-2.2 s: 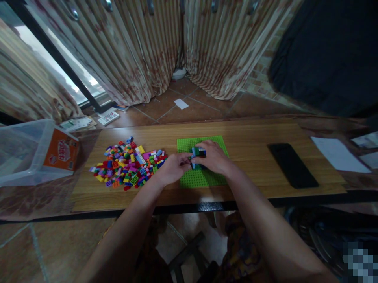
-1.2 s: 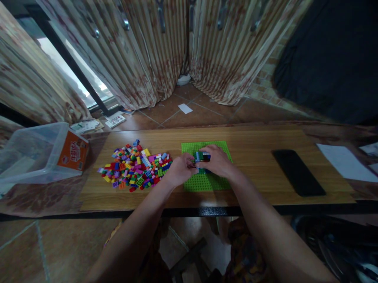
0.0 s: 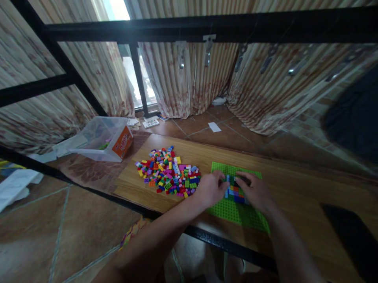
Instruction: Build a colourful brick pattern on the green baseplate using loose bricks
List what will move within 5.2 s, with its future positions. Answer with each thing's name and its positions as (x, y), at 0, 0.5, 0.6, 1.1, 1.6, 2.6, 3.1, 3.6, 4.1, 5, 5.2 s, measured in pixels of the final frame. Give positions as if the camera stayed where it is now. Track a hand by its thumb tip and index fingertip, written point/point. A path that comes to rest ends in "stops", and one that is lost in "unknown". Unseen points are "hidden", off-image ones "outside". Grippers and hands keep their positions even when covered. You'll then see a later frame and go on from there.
yellow brick: (178, 160) (178, 160) (178, 160) (182, 157) (186, 153) (231, 192) stops
left hand: (226, 183)/(225, 180) (176, 160)/(183, 159) (172, 159)/(178, 159) (178, 162)/(180, 159) (186, 156)/(186, 150) (233, 196)/(234, 190) (230, 197)/(235, 187) (229, 193)/(228, 177) (227, 195)/(228, 179) (215, 182)/(218, 174) (193, 170)/(199, 170)
right hand: (236, 177)/(235, 175) (235, 179)/(233, 176) (235, 179)/(233, 176) (234, 179)/(233, 177) (235, 178)/(234, 175) (239, 178)/(237, 174) (235, 183)/(236, 174) (231, 188)/(234, 176) (230, 188)/(233, 176) (232, 184)/(233, 177) (232, 184)/(233, 177)

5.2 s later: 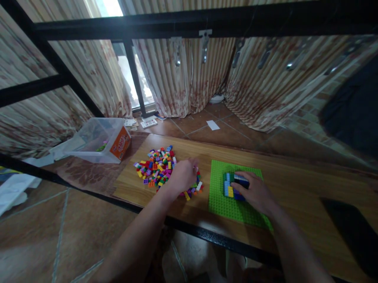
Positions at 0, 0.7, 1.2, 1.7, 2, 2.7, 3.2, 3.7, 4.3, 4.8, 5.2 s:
short white brick: (199, 186) (199, 186) (199, 186) (202, 186) (203, 184) (220, 173) (224, 178) stops
left hand: (193, 169)/(199, 169) (194, 182)/(200, 182) (196, 186)/(201, 186) (199, 185)/(202, 184) (201, 184)/(203, 185) (219, 171)/(222, 171) (227, 173)/(227, 174) (227, 174)/(228, 175) (227, 174)/(228, 177) (225, 174)/(229, 175) (226, 174)/(228, 173)

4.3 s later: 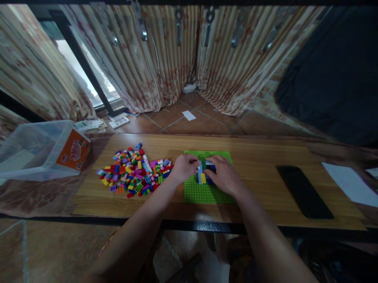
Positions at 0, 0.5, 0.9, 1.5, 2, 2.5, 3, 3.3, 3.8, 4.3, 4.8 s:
green baseplate with brick pattern: (209, 176) (209, 176) (209, 176) (217, 171) (206, 175) stops
short white brick: (200, 169) (200, 170) (201, 168) (215, 157) (215, 157) (215, 157) (215, 157) (215, 157) (215, 157) (215, 157) hidden
small lilac brick: hidden hidden hidden hidden hidden hidden hidden hidden (168, 188) (167, 186) (195, 160)
left hand: (199, 163)/(201, 166) (198, 164)/(201, 164) (198, 163)/(200, 162) (185, 161)/(188, 156) (167, 153)/(170, 148) (160, 152)/(163, 147) (155, 153)/(158, 149) (155, 155)/(158, 151) (154, 156)/(158, 153) (156, 156)/(160, 155) (166, 160)/(168, 158)
right hand: (205, 169)/(204, 162) (205, 169)/(205, 163) (205, 169)/(205, 163) (217, 162)/(225, 161) (209, 165)/(216, 162) (201, 163)/(202, 163) (177, 188)/(176, 189) (174, 183)/(170, 184) (166, 191)/(163, 189) (167, 185)/(165, 187) (193, 163)/(193, 160)

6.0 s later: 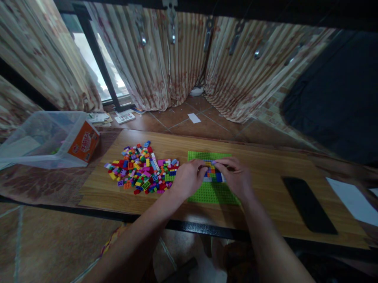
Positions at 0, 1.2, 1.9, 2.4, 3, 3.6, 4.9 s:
left hand: (205, 168)/(206, 168) (202, 177)/(202, 175) (202, 177)/(202, 176) (202, 178)/(202, 175) (202, 178)/(202, 177) (203, 179)/(201, 178) (153, 159)/(155, 162)

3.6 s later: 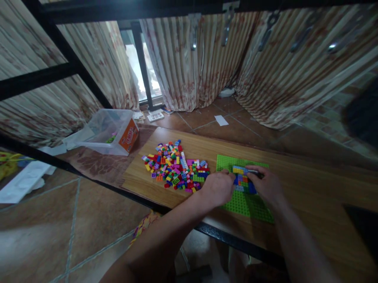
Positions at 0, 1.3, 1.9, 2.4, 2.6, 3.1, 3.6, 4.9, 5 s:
small magenta brick: hidden hidden hidden (162, 157) (192, 161) (233, 179) (237, 177) (245, 181) (245, 181)
left hand: (233, 186)/(231, 183) (185, 157)/(186, 160) (159, 170)/(156, 168) (164, 161)/(161, 165) (192, 166)/(186, 173) (240, 183)/(236, 185) (239, 179)/(240, 178) (242, 188)/(243, 193) (242, 188)/(243, 193)
right hand: (248, 172)/(244, 169) (243, 174)/(242, 171) (243, 175)/(242, 172) (246, 173)/(243, 170) (253, 170)/(246, 166) (237, 181)/(230, 179) (251, 175)/(247, 175) (247, 176)/(246, 173) (247, 176)/(246, 173)

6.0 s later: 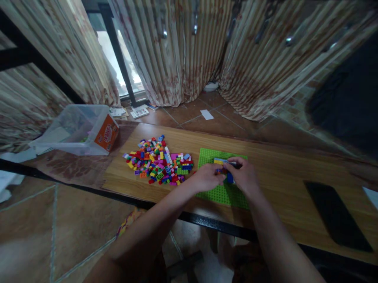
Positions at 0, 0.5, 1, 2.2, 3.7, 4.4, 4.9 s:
long white brick: (168, 157) (168, 157) (168, 157) (171, 159) (205, 162) (226, 172) (228, 175)
left hand: (224, 177)/(229, 177) (227, 181)/(229, 177) (227, 182)/(228, 176) (166, 158)/(171, 159) (201, 164)/(200, 165) (227, 181)/(223, 175) (226, 181)/(228, 174)
right hand: (225, 163)/(227, 162) (226, 164)/(228, 164) (227, 164)/(229, 164) (233, 160)/(231, 160) (236, 158)/(234, 158) (236, 159)/(233, 159) (234, 161)/(231, 160)

